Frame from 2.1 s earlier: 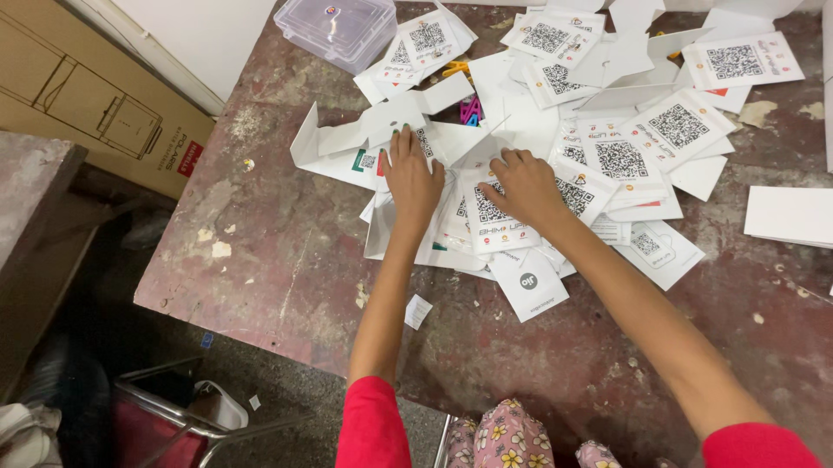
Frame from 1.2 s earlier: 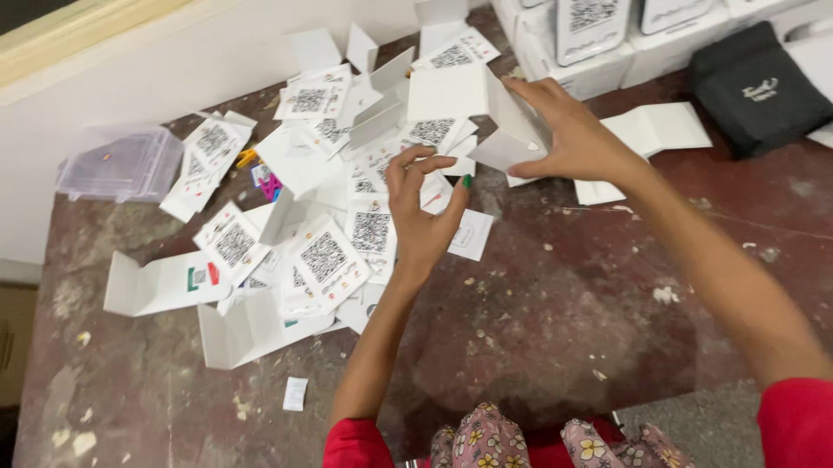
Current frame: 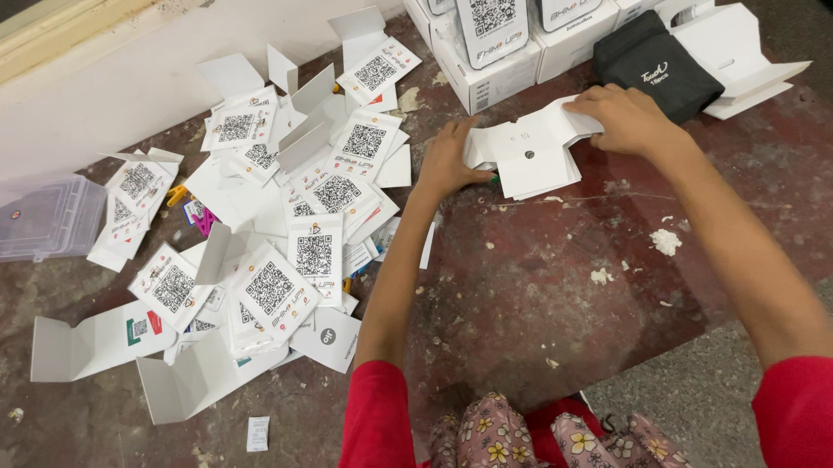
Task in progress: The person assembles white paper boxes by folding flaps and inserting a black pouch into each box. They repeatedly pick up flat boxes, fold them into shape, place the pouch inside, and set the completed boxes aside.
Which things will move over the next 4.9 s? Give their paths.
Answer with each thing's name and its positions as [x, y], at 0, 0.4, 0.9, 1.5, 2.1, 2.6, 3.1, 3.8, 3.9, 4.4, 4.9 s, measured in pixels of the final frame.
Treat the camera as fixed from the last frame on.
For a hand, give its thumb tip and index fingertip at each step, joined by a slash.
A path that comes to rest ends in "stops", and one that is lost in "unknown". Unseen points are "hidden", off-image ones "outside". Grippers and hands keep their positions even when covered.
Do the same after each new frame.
white die-cut cardboard box insert: [289, 114] [289, 114] [289, 114] [289, 114] [265, 119] [360, 80] [505, 93] [533, 147] [535, 146] [510, 156] [510, 156]
stack of flat white box inserts: [534, 161] [535, 161] [533, 163] [533, 163] [533, 163] [533, 163] [533, 163] [539, 163] [539, 163] [512, 174] [512, 174]
left hand: [493, 179]/[476, 114] [489, 182]/[463, 108] [376, 187]/[349, 147] [325, 206]/[296, 186] [302, 201]/[237, 180] [317, 145]/[333, 147] [425, 129]/[434, 120] [473, 146]/[442, 141] [473, 144]/[439, 142] [428, 163]/[403, 143] [325, 229]/[310, 215]
right hand: [598, 144]/[568, 109] [596, 130]/[564, 115] [395, 173]/[376, 151] [282, 156]/[284, 136] [290, 197]/[278, 175] [440, 122]/[439, 76] [587, 97]/[590, 67] [595, 133]/[598, 132] [597, 136]/[598, 134] [511, 142]/[505, 137] [337, 228]/[328, 218]

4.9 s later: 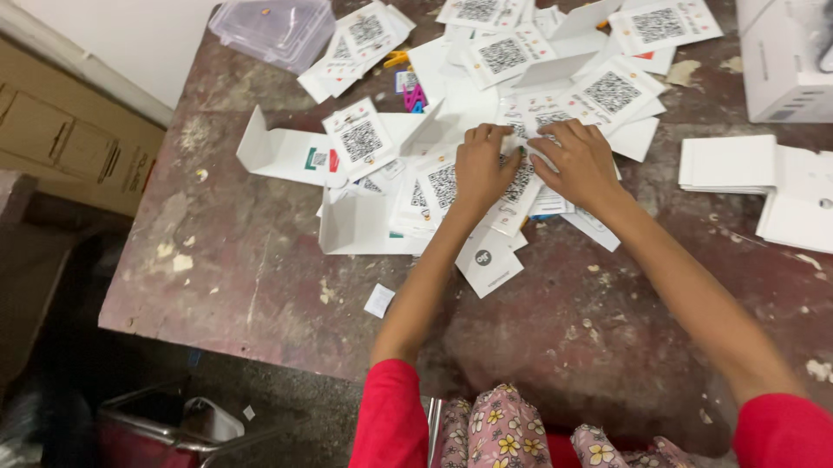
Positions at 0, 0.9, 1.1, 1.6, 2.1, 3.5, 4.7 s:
white die-cut cardboard box insert: [810, 192] [810, 192] [810, 192] outside outside outside outside
stack of flat white box inserts: [810, 211] [810, 211] [810, 211] outside outside outside outside
left hand: [518, 153]/[512, 132] [592, 176]/[591, 148] [673, 199]/[678, 144] [724, 201]/[749, 121] [725, 200]/[746, 130] outside [722, 231]/[740, 175]
right hand: [537, 158]/[535, 144] [627, 168]/[618, 153] [763, 173]/[757, 157] outside outside outside [773, 198]/[793, 164]

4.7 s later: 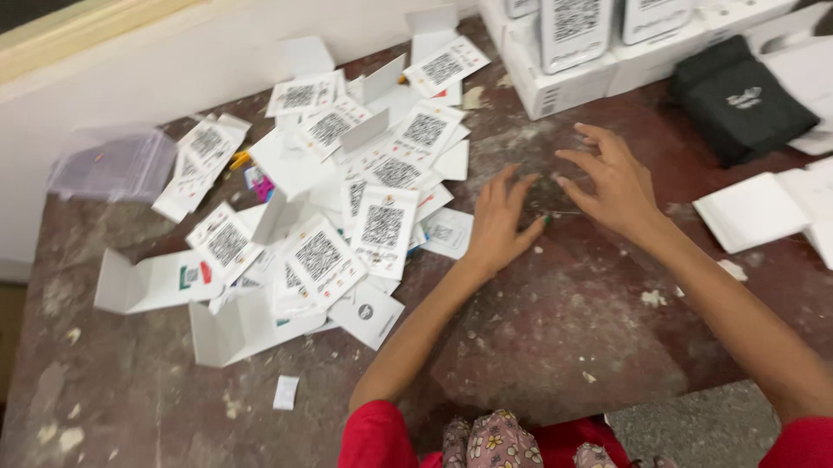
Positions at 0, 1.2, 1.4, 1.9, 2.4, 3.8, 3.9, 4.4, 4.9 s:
white QR code card: [424, 129] [396, 220] [377, 199] [332, 229] [379, 228] [554, 138] [578, 131] [635, 122] [640, 113]
white QR code card: [383, 225] [383, 225] [383, 225] [392, 229] [412, 217] hidden hidden hidden hidden
left hand: [544, 222]/[533, 176] [388, 205]/[389, 197] [353, 200]/[381, 197] [324, 240]/[331, 234] [364, 229]/[355, 217] [542, 169]/[545, 167] [565, 165]/[570, 163] [609, 146]/[593, 124] [610, 159]/[601, 134]
right hand: [563, 185]/[562, 156] [418, 175]/[409, 167] [407, 220]/[388, 213] [409, 209]/[419, 197] [408, 208]/[413, 205] [562, 191]/[601, 127] [571, 198]/[620, 123] [622, 176]/[657, 127] [618, 159]/[662, 122]

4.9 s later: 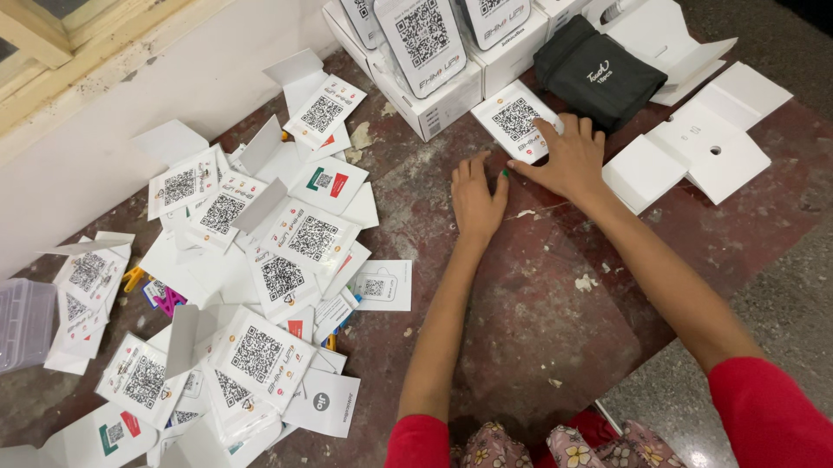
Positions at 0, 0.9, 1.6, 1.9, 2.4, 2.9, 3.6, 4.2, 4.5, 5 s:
left hand: [504, 173]/[487, 151] [528, 185]/[506, 146] [541, 195]/[521, 151] [542, 197]/[520, 151] [527, 188]/[493, 144] [526, 184]/[492, 147] [524, 186]/[490, 149] [524, 187]/[490, 151] [524, 183]/[493, 146] [404, 253]/[382, 224]
right hand: [512, 168]/[539, 123] [533, 107]/[526, 78] [554, 101]/[544, 90] [552, 99]/[543, 92] [509, 155]/[517, 116] [507, 156]/[511, 124] [513, 151]/[511, 132] [514, 148]/[512, 131] [514, 146]/[511, 128] [398, 224]/[384, 207]

